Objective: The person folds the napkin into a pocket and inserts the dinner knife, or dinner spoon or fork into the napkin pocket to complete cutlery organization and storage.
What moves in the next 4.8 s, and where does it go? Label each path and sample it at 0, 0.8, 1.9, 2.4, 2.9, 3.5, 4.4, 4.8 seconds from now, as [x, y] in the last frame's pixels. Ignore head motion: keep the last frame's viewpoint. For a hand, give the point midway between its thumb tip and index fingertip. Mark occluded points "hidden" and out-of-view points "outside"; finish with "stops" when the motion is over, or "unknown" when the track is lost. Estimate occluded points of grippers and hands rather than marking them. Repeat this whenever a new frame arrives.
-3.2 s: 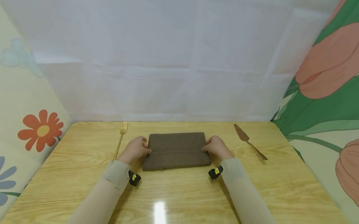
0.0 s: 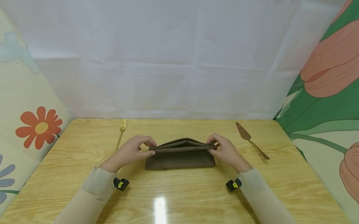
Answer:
left hand: [145, 149] [140, 164] [140, 169] [142, 169] [144, 164] [147, 162] [151, 162] [153, 154]
right hand: [195, 145] [196, 161] [195, 165] [195, 166] [195, 157] [194, 147] [164, 157] [160, 157]

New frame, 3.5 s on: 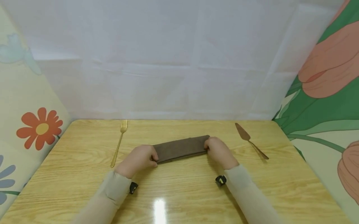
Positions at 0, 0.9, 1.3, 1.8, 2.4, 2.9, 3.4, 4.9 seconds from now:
left hand: [148, 162] [151, 163] [154, 154] [150, 156] [149, 158] [151, 160] stops
right hand: [194, 148] [164, 157] [161, 158] [162, 154] [162, 154] [161, 154] [162, 156] [160, 161]

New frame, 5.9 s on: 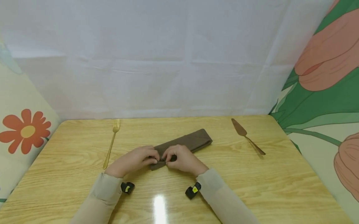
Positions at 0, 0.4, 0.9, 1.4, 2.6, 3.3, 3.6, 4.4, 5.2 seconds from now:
left hand: [148, 161] [148, 162] [148, 163] [148, 163] [145, 161] [142, 160] [140, 158] [147, 163] [143, 160]

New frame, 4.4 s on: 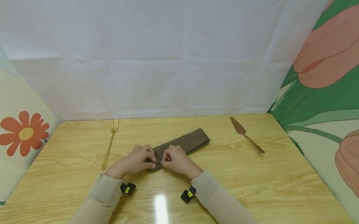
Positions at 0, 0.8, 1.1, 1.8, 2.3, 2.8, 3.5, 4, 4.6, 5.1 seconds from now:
left hand: [146, 164] [142, 160] [142, 159] [149, 166] [142, 162] [140, 162] [140, 163] [138, 158] [138, 152] [138, 145]
right hand: [152, 162] [153, 162] [152, 162] [165, 149] [189, 149] [189, 151] [193, 155] [193, 154] [192, 151] [190, 143]

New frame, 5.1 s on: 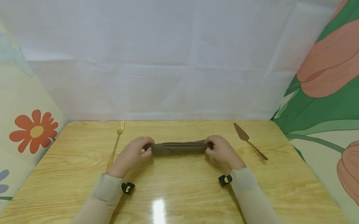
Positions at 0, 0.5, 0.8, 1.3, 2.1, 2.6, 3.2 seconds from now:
brown cloth napkin: [179, 148] [179, 149] [179, 151] [176, 155] [177, 157] [177, 156] hidden

